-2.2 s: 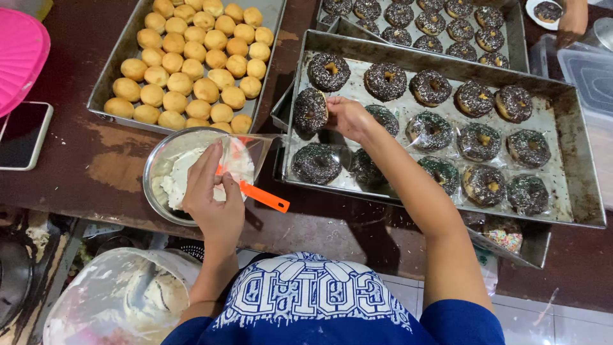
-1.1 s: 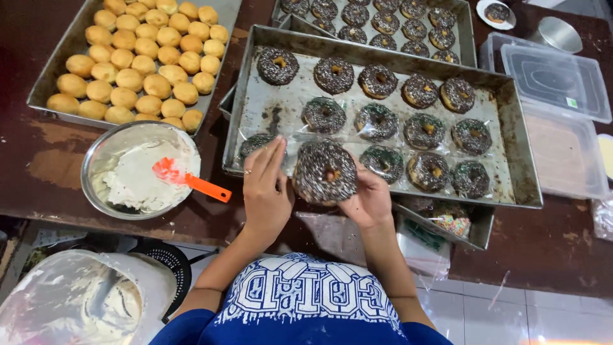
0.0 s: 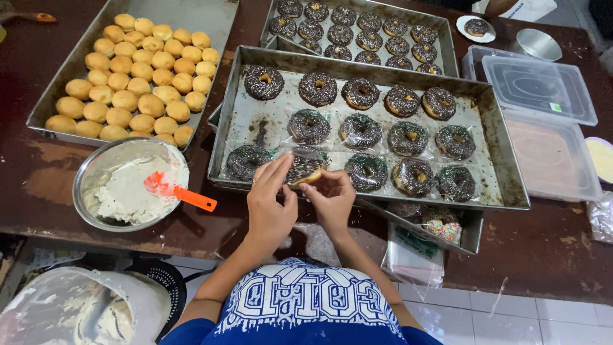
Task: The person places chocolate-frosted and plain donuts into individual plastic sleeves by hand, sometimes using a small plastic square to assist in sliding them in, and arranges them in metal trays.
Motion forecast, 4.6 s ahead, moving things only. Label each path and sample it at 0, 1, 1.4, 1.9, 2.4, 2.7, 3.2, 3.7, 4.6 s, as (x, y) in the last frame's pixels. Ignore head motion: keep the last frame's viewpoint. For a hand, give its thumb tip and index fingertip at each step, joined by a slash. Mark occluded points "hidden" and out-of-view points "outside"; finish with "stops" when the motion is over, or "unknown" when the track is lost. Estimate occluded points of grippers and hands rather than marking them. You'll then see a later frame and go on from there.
chocolate sprinkle donut: (303, 170) (324, 181) (332, 186) (332, 190) (339, 191) (338, 204) (337, 208) (329, 202) (325, 209)
clear plastic sleeve: (303, 161) (325, 176) (329, 181) (333, 185) (342, 185) (338, 197) (339, 199) (331, 196) (326, 204)
left hand: (285, 188)/(289, 155) (305, 189)/(317, 157) (329, 198)/(325, 155) (319, 165)/(325, 157) (318, 163)/(327, 153) (328, 179)/(335, 162) (329, 187)/(343, 169) (312, 175)/(325, 165) (303, 173)/(316, 163)
right hand: (306, 185)/(320, 176) (312, 198)/(354, 146) (323, 202)/(334, 176) (337, 189)/(342, 166) (375, 162)/(379, 154) (335, 168)/(340, 159) (359, 162)/(351, 167) (435, 161)/(435, 163) (352, 194)/(359, 171)

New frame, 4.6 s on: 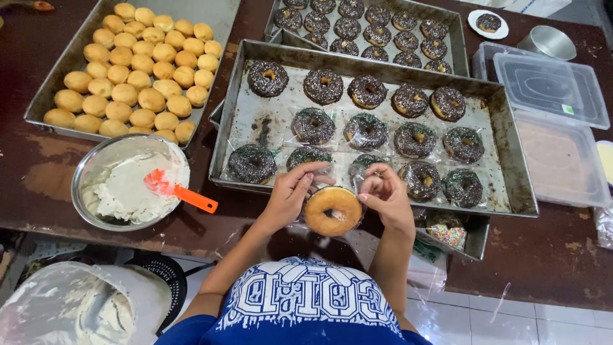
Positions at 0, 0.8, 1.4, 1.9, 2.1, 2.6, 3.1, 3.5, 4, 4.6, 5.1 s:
chocolate sprinkle donut: (333, 212) (331, 216) (296, 218) (266, 104) (264, 87) (264, 111) stops
clear plastic sleeve: (334, 206) (330, 215) (296, 217) (269, 105) (266, 90) (266, 112) stops
left hand: (312, 174)/(326, 164) (294, 178)/(292, 187) (278, 194)/(281, 170) (251, 80)/(250, 62) (254, 70)/(257, 52) (245, 116)/(251, 114) (254, 134)/(270, 132) (373, 247)/(386, 241) (408, 265)/(410, 261) (430, 257)/(424, 243) (423, 264)/(415, 256)
right hand: (362, 197)/(369, 173) (372, 209)/(370, 211) (346, 223)/(352, 209) (358, 234)/(354, 222) (370, 241)/(367, 228) (357, 245)/(354, 232) (375, 257)/(367, 243) (448, 277)/(446, 263) (479, 307)/(484, 292) (454, 265)/(460, 252) (451, 265)/(452, 263)

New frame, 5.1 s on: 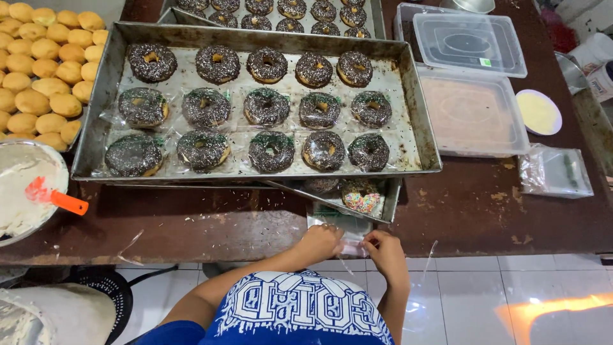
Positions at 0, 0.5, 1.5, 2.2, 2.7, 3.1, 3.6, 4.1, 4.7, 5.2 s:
chocolate sprinkle donut: (354, 69) (354, 69) (354, 69) (354, 69) (361, 81) (365, 82) (350, 67) (361, 75) (279, 119) (254, 161)
clear plastic sleeve: (351, 238) (350, 234) (340, 228) (188, 171) (176, 158) (175, 149) (168, 145) (152, 146) (186, 133) (195, 145)
left hand: (341, 246)/(334, 239) (346, 236)/(340, 231) (318, 237)/(329, 226) (165, 181)/(161, 175) (144, 170)/(143, 155) (151, 168)/(149, 151) (156, 168)/(153, 148) (136, 173)/(125, 154) (177, 150)/(166, 125) (203, 166)/(199, 138)
right hand: (365, 243)/(367, 241) (355, 240)/(355, 234) (353, 225)/(357, 220) (369, 97)/(372, 86) (373, 85)/(374, 85) (387, 86)/(384, 84) (368, 65)/(362, 65) (379, 69)/(374, 68) (304, 112)/(285, 97) (282, 169)/(266, 152)

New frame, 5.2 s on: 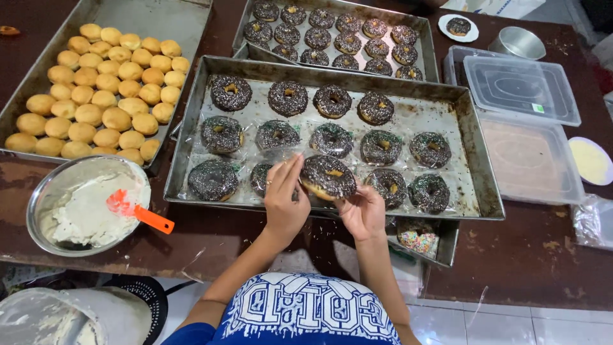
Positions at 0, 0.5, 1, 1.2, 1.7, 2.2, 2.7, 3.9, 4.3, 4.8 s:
chocolate sprinkle donut: (328, 177) (324, 177) (313, 184) (313, 185) (329, 221) (321, 231) (316, 241) (295, 259) (295, 261) (306, 261)
clear plastic sleeve: (292, 161) (320, 171) (313, 178) (313, 179) (326, 215) (322, 218) (318, 233) (303, 250) (297, 254) (310, 253)
left hand: (294, 181)/(299, 156) (309, 194)/(317, 167) (313, 197)/(319, 175) (312, 198)/(318, 176) (308, 232)/(320, 202) (297, 215)/(295, 185) (300, 218)/(311, 213) (290, 232)/(304, 219) (295, 232)/(304, 217) (299, 241)/(310, 230)
right hand: (359, 187)/(342, 170) (340, 192)/(347, 185) (315, 193)/(327, 192) (312, 197)/(314, 191) (303, 229)/(344, 194) (312, 244)/(325, 214) (348, 226)/(333, 215) (372, 212)/(363, 214) (301, 230)/(303, 223) (392, 230)/(383, 229)

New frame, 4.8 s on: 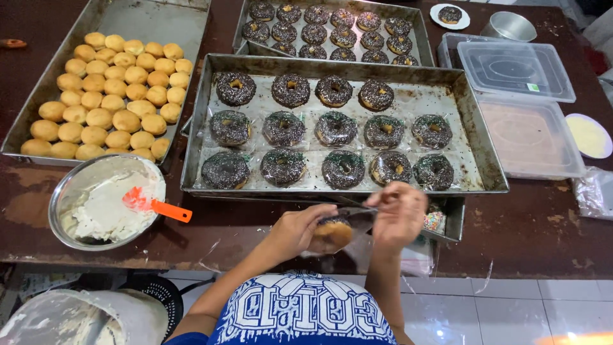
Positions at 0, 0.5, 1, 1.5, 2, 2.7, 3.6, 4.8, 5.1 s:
chocolate sprinkle donut: (330, 234) (320, 231) (323, 228) (337, 251) (334, 247) (377, 185) (430, 93) (439, 101) (439, 101)
clear plastic sleeve: (333, 228) (325, 225) (325, 223) (337, 248) (334, 245) (374, 186) (428, 93) (439, 101) (439, 101)
left hand: (321, 217)/(331, 206) (301, 201)/(310, 194) (302, 202)/(311, 192) (298, 228)/(302, 233) (302, 228)/(306, 226) (296, 205)/(299, 204) (284, 225)/(277, 225) (391, 272)/(399, 263) (395, 268)/(398, 261)
right hand: (412, 197)/(402, 197) (395, 211)/(403, 198) (355, 214)/(352, 201) (380, 238)/(378, 238) (370, 233)/(382, 222) (394, 184)/(384, 169) (455, 98)/(435, 91) (511, 332)/(526, 333) (527, 311)/(533, 322)

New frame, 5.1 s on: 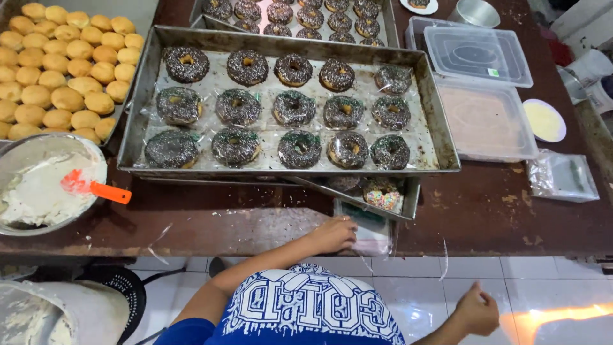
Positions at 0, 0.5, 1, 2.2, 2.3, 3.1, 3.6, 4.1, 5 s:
chocolate sprinkle donut: (336, 75) (336, 75) (336, 75) (336, 75) (336, 75) (337, 85) (333, 72) (336, 65) (306, 146)
clear plastic sleeve: (366, 230) (370, 233) (366, 225) (300, 184) (297, 176) (275, 160) (274, 143) (270, 136) (279, 133)
left hand: (350, 247)/(354, 241) (355, 223)/(359, 218) (362, 220)/(358, 210) (279, 179)/(290, 171) (273, 177)/(283, 164) (247, 168)/(254, 152) (240, 156)/(241, 139) (243, 150)/(245, 136) (283, 153)/(268, 121)
right hand: (478, 287)/(483, 297) (380, 239)/(391, 220) (380, 221)/(381, 212) (332, 190)/(317, 175) (327, 188)/(312, 173) (354, 72)/(357, 73) (352, 79)/(349, 76) (349, 64)/(342, 64) (336, 144)/(319, 132)

